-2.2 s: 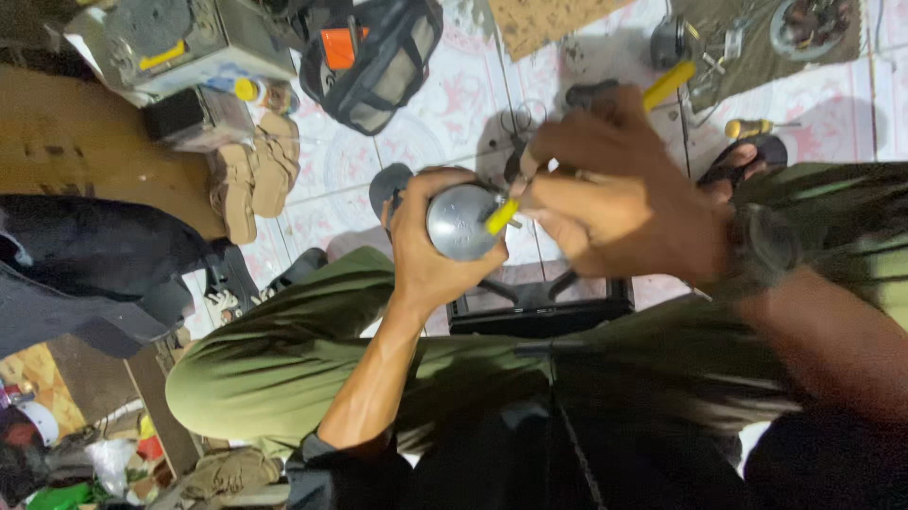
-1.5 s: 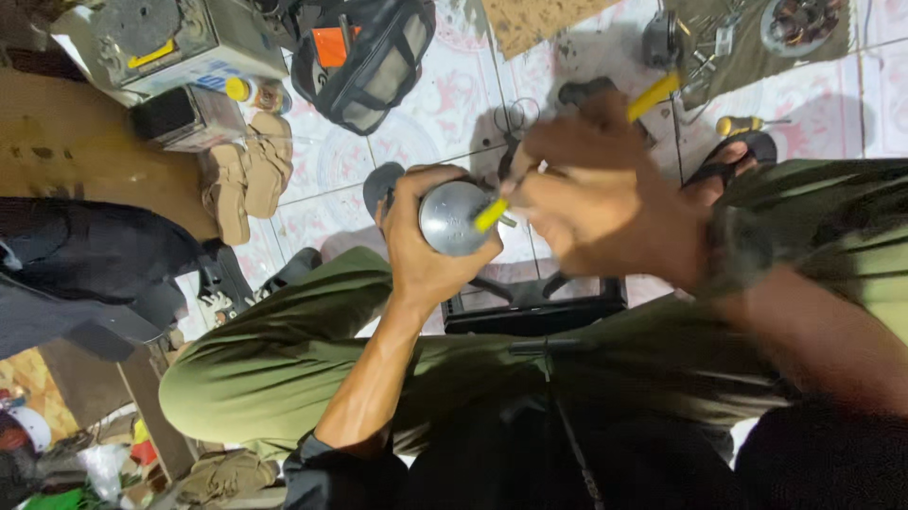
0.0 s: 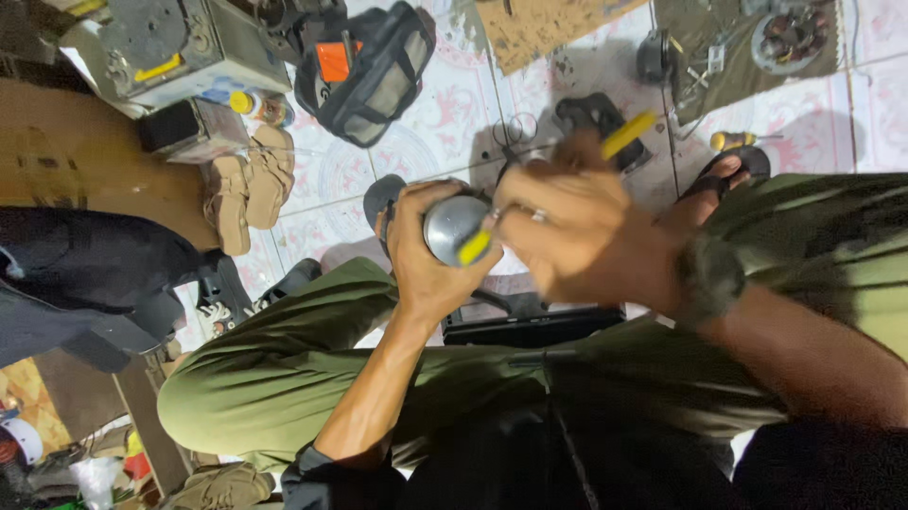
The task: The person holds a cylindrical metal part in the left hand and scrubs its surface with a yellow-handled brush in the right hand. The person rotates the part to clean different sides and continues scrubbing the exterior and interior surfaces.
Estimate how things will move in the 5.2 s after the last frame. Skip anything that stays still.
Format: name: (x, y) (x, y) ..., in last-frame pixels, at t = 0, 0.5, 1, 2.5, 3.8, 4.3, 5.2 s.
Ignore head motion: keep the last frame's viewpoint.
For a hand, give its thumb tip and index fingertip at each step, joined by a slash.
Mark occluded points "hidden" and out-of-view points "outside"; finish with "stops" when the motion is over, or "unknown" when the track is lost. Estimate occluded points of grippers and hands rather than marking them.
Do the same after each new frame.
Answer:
yellow-handled brush: (475, 246) (476, 231) (473, 224) (479, 214) (514, 149) (490, 204) (479, 236)
left hand: (495, 227)/(453, 191) (496, 228)/(459, 185) (495, 225)/(449, 185) (477, 227)/(439, 179) (508, 237)/(462, 182) (479, 240)/(458, 179) (492, 249)/(475, 202)
right hand: (506, 215)/(516, 239) (502, 199)/(518, 227) (500, 219)/(515, 225) (511, 224)/(522, 221) (545, 165)/(558, 140) (515, 189)/(527, 197) (540, 214)/(518, 231)

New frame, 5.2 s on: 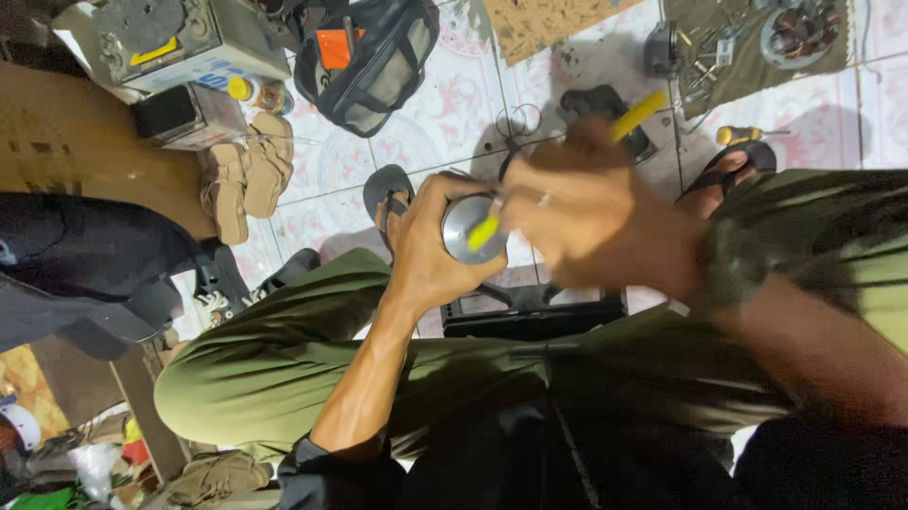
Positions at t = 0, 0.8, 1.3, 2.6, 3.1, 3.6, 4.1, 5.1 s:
yellow-handled brush: (484, 231) (490, 212) (488, 205) (469, 246) (469, 232) (466, 228) (511, 158) (480, 206)
left hand: (495, 244)/(480, 195) (498, 255)/(482, 199) (503, 250)/(483, 197) (513, 245)/(481, 202) (507, 234)/(478, 199) (503, 218)/(474, 191) (492, 230)/(455, 176) (497, 216)/(453, 179)
right hand: (547, 210)/(524, 226) (525, 185)/(541, 206) (501, 181)/(533, 202) (519, 210)/(518, 235) (519, 199)/(520, 227) (505, 203)/(512, 222) (533, 161)/(562, 165) (525, 181)/(518, 207)

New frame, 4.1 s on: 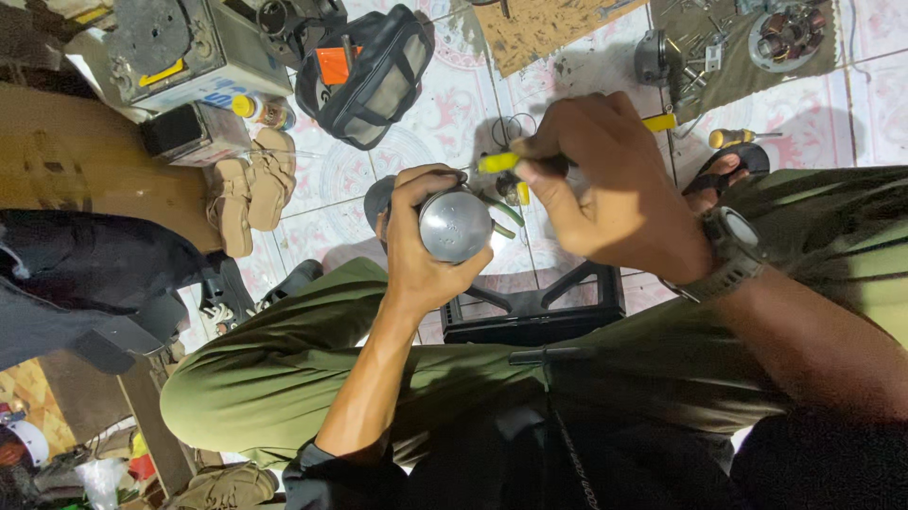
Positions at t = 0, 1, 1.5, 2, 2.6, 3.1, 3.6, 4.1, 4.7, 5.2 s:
yellow-handled brush: (498, 163) (471, 211) (476, 196) (479, 192) (463, 213) (465, 207) (490, 176) (485, 184) (452, 226) (452, 237)
left hand: (484, 234)/(446, 182) (489, 220)/(445, 185) (484, 219)/(441, 180) (486, 222)/(440, 182) (486, 221)/(445, 185) (482, 221)/(442, 187) (477, 216)/(414, 182) (480, 218)/(424, 185) (486, 218)/(451, 178) (480, 221)/(449, 181)
right hand: (518, 166)/(547, 169) (513, 185)/(508, 210) (504, 177)/(522, 200) (516, 183)/(529, 200) (487, 196)/(510, 218) (497, 191)/(513, 215) (514, 163)/(533, 178) (512, 183)/(537, 187) (481, 213)/(506, 222) (474, 211)/(503, 238)

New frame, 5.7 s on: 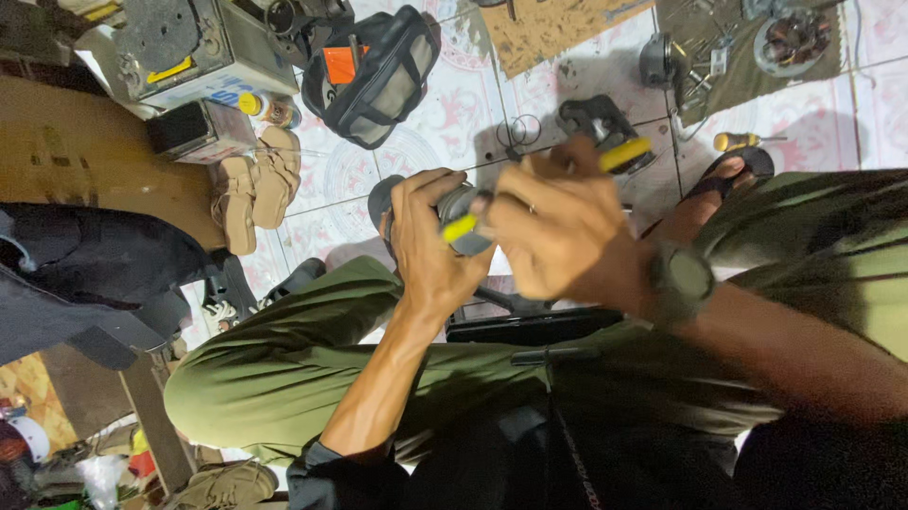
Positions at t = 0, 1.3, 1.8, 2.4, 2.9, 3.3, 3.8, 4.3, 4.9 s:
silver cylindrical metal piston: (464, 220) (465, 218) (468, 223) (466, 223) (469, 219) (456, 221) (457, 219) (460, 220) (438, 213)
yellow-handled brush: (460, 228) (482, 185) (487, 174) (499, 169) (472, 204) (487, 198) (475, 205) (464, 215) (471, 212)
left hand: (490, 219)/(455, 178) (490, 216)/(448, 177) (493, 223)/(450, 180) (501, 225)/(440, 185) (500, 225)/(440, 191) (487, 218)/(429, 194) (490, 218)/(432, 194) (496, 217)/(435, 194) (482, 216)/(414, 190)
right hand: (489, 209)/(505, 227) (513, 171)/(531, 186) (523, 148)/(515, 162) (521, 171)/(553, 178) (497, 198)/(525, 206) (509, 186)/(533, 204) (502, 203)/(530, 217) (492, 214)/(508, 224) (488, 209)/(516, 221)

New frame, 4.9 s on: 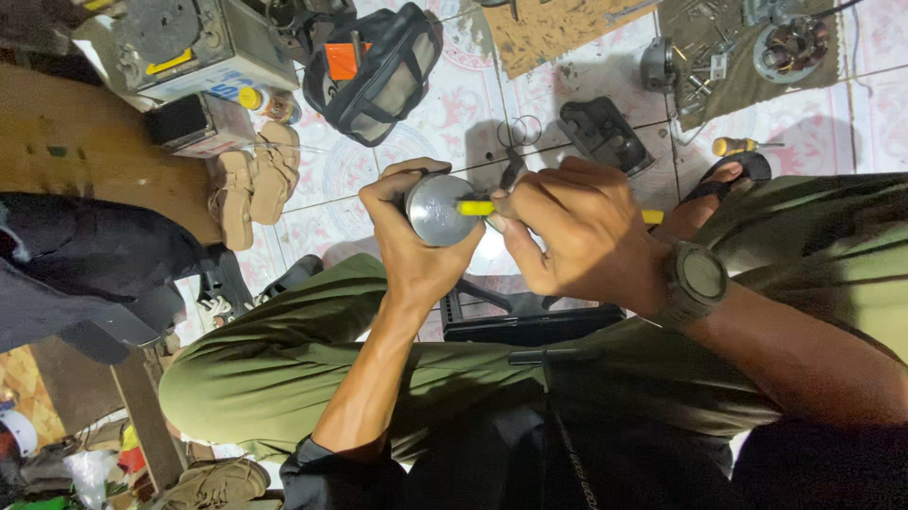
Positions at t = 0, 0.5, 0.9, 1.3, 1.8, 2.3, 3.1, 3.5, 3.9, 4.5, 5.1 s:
silver cylindrical metal piston: (443, 210) (443, 209) (436, 206) (440, 210) (449, 209) (460, 214) (463, 218) (462, 219) (460, 225) (460, 221) (466, 230)
yellow-handled brush: (477, 208) (468, 216) (503, 175) (497, 186) (491, 201) (489, 217) (493, 198) (473, 243) (484, 227) (488, 242) (483, 235)
left hand: (487, 214)/(419, 185) (487, 210)/(416, 185) (479, 206)/(410, 179) (485, 210)/(418, 182) (482, 223)/(435, 170) (494, 224)/(448, 188) (491, 241)/(455, 196) (499, 240)/(456, 196) (487, 240)/(453, 198) (491, 245)/(453, 197) (487, 253)/(459, 202)
right hand: (494, 206)/(521, 219) (492, 214)/(518, 229) (593, 182)/(570, 198) (516, 191)/(540, 183) (510, 196)/(540, 203) (515, 195)/(526, 217) (520, 192)/(532, 207) (512, 210)/(520, 230) (521, 192)/(528, 218) (531, 203)/(532, 229) (520, 190)/(529, 225)

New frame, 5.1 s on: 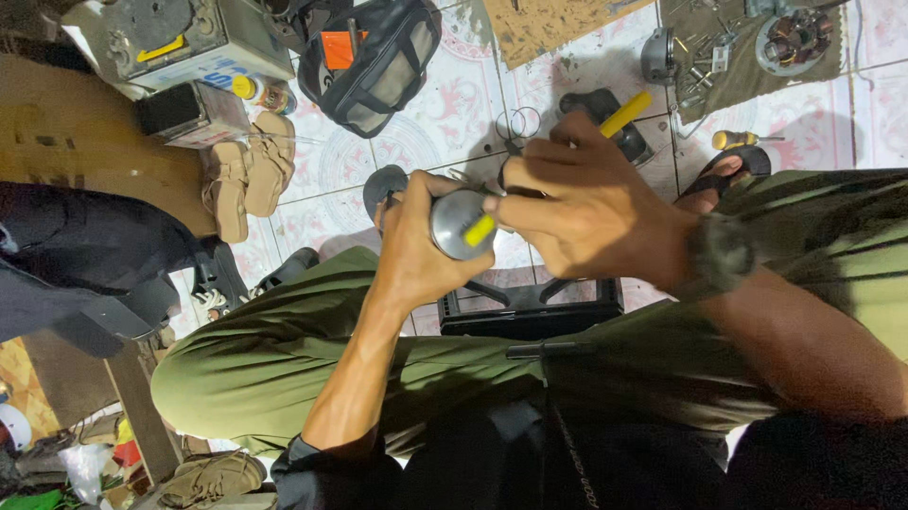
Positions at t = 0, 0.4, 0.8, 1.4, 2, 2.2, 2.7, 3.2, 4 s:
silver cylindrical metal piston: (463, 224) (469, 228) (468, 224) (473, 228) (479, 228) (477, 231) (473, 225) (468, 219) (482, 231)
yellow-handled brush: (480, 229) (495, 237) (485, 238) (475, 226) (479, 245) (481, 237) (482, 228) (498, 172) (480, 226)
left hand: (484, 248)/(455, 195) (492, 254)/(464, 197) (489, 249)/(459, 195) (493, 252)/(464, 196) (501, 257)/(469, 200) (495, 255)/(462, 196) (495, 250)/(462, 190) (507, 242)/(466, 180) (505, 259)/(480, 198)
right hand: (518, 183)/(527, 219) (522, 194)/(523, 217) (534, 199)/(523, 222) (523, 195)/(520, 217) (521, 204)/(517, 225) (519, 204)/(531, 223) (522, 197)/(520, 212) (525, 175)/(532, 156) (501, 201)/(525, 207)

